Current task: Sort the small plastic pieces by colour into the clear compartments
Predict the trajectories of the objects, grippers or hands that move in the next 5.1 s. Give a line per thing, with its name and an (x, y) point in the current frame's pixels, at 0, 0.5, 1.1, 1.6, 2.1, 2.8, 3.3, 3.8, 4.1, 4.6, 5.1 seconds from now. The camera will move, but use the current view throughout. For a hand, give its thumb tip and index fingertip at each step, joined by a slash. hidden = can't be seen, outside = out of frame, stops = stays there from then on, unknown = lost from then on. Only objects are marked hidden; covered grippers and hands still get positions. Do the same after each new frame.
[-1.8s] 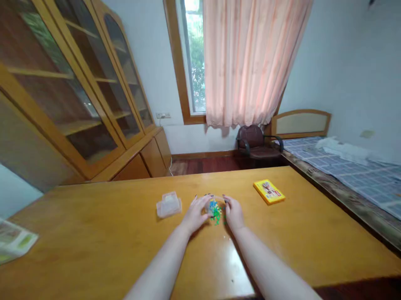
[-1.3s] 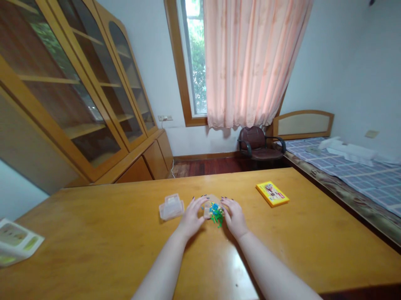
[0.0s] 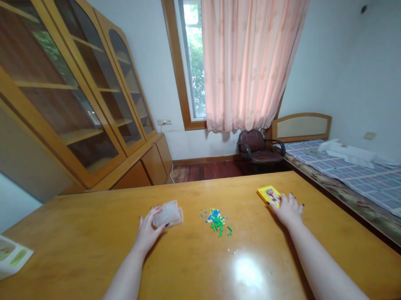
yellow plastic case: (271, 197) (256, 201) (214, 223) (210, 209) (213, 203) (216, 206) (212, 210) (212, 213) (238, 196) (239, 199) (240, 199)
pile of small colourful plastic pieces: (216, 222) (216, 222) (216, 222) (216, 222) (216, 222) (216, 222) (216, 222) (216, 222) (216, 222) (222, 220) (224, 227)
left hand: (163, 221)/(160, 212) (190, 230)/(185, 219) (213, 226)/(214, 215) (206, 213)/(206, 208) (205, 220)/(204, 210) (203, 222)/(203, 210) (214, 228)/(211, 211) unknown
right hand: (271, 202)/(282, 194) (254, 210)/(256, 197) (216, 234)/(216, 216) (221, 214)/(217, 205) (227, 217)/(223, 210) (230, 216)/(225, 212) (219, 228)/(215, 213) (223, 228)/(217, 215) (243, 208)/(236, 197) (245, 208)/(239, 200) (226, 233)/(227, 215)

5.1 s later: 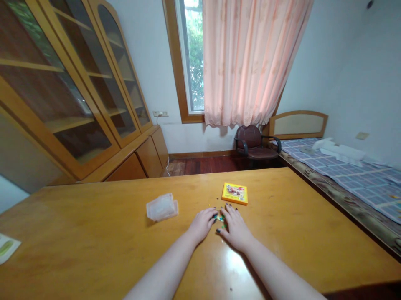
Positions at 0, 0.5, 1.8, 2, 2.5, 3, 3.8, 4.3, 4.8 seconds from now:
pile of small colourful plastic pieces: (220, 220) (204, 222) (219, 220) (220, 219) (218, 220) (207, 220) (224, 215) (214, 220) (215, 220)
left hand: (216, 219)/(220, 212) (200, 204)/(200, 196) (219, 226)/(220, 211) (218, 220)/(217, 215) (210, 211)/(209, 214) (200, 224)/(196, 207) (221, 216)/(220, 214) (205, 212)/(204, 209) (207, 207)/(200, 197)
right hand: (221, 225)/(222, 208) (202, 219)/(201, 207) (225, 209)/(222, 206) (226, 208)/(223, 206) (226, 208)/(223, 207) (225, 208)/(222, 208) (229, 207)/(225, 206) stops

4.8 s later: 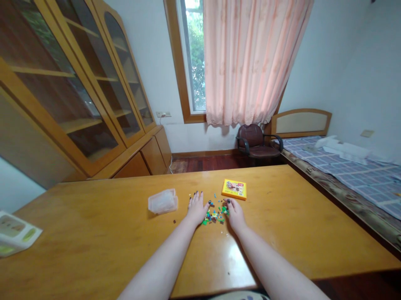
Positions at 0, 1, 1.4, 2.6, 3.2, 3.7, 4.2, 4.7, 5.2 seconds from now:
yellow plastic case: (234, 189) (234, 189) (234, 189) (234, 189) (234, 189) (233, 188) (223, 187) (217, 186) (215, 186)
large clear plastic box: (162, 201) (162, 201) (162, 201) (162, 201) (162, 201) (162, 201) (163, 201) (165, 200) (177, 199)
left hand: (208, 202)/(201, 193) (204, 208)/(200, 197) (186, 225)/(175, 214) (216, 216)/(217, 204) (199, 217)/(199, 206) unknown
right hand: (228, 201)/(224, 201) (227, 201)/(224, 202) (221, 205)/(220, 200) (221, 202)/(218, 198) (226, 216)/(224, 203) (234, 202)/(236, 190) (228, 199)/(229, 188) (227, 202)/(226, 190) (226, 203)/(224, 191)

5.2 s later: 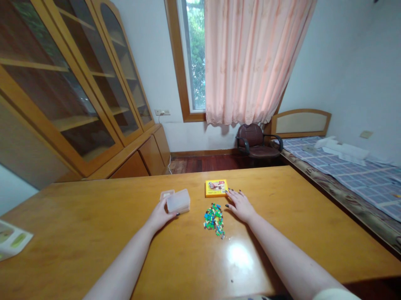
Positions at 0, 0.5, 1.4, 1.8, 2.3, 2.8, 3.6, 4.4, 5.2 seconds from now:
large clear plastic box: (178, 202) (213, 180) (217, 182) stops
left hand: (177, 212)/(174, 196) (211, 190)/(208, 175) (212, 204)/(210, 188) (210, 202)/(206, 186) (209, 201)/(206, 188) (211, 203)/(209, 192) (206, 200)/(208, 196) (207, 201)/(210, 196) (208, 202)/(211, 197)

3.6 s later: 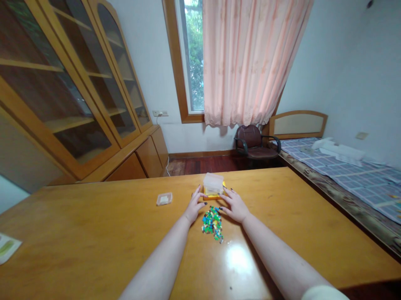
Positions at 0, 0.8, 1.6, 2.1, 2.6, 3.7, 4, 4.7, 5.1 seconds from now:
small shallow clear plastic container: (165, 199) (165, 199) (165, 199) (165, 199) (165, 199) (165, 199) (177, 195) (216, 174) (215, 174)
left hand: (204, 203)/(206, 199) (205, 204)/(208, 199) (206, 205)/(209, 199) (207, 206)/(209, 196) (207, 203)/(205, 190) (167, 207)/(165, 197) (174, 200)/(177, 192) (214, 180)/(217, 171) (211, 201)/(204, 179)
right hand: (221, 209)/(219, 195) (222, 206)/(221, 193) (224, 207)/(221, 194) (223, 209)/(221, 194) (223, 206)/(221, 195) (243, 194)/(238, 190) (245, 194)/(237, 192) (241, 195)/(235, 194) (240, 195)/(234, 194)

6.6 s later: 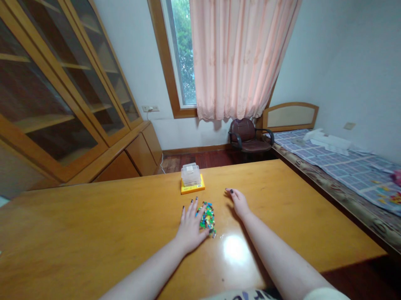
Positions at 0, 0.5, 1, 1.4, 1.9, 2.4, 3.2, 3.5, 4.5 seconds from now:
pile of small colourful plastic pieces: (208, 218) (213, 208) (210, 211) (196, 216) (199, 212) (199, 214) (199, 214) (199, 214) (201, 207)
left hand: (208, 229)/(205, 205) (219, 213)/(219, 201) (209, 212)/(209, 200) (188, 235)/(185, 217) (199, 212)/(198, 199) (184, 198)/(177, 192) (189, 196)/(185, 186) (199, 228)/(193, 205) (201, 212)/(202, 198)
right hand: (231, 191)/(227, 191) (231, 191)/(227, 192) (231, 192)/(225, 194) (207, 231)/(211, 203) (195, 226)/(197, 201) (207, 201)/(209, 191) (204, 193)/(206, 184) (211, 197)/(212, 189) (200, 217)/(200, 198)

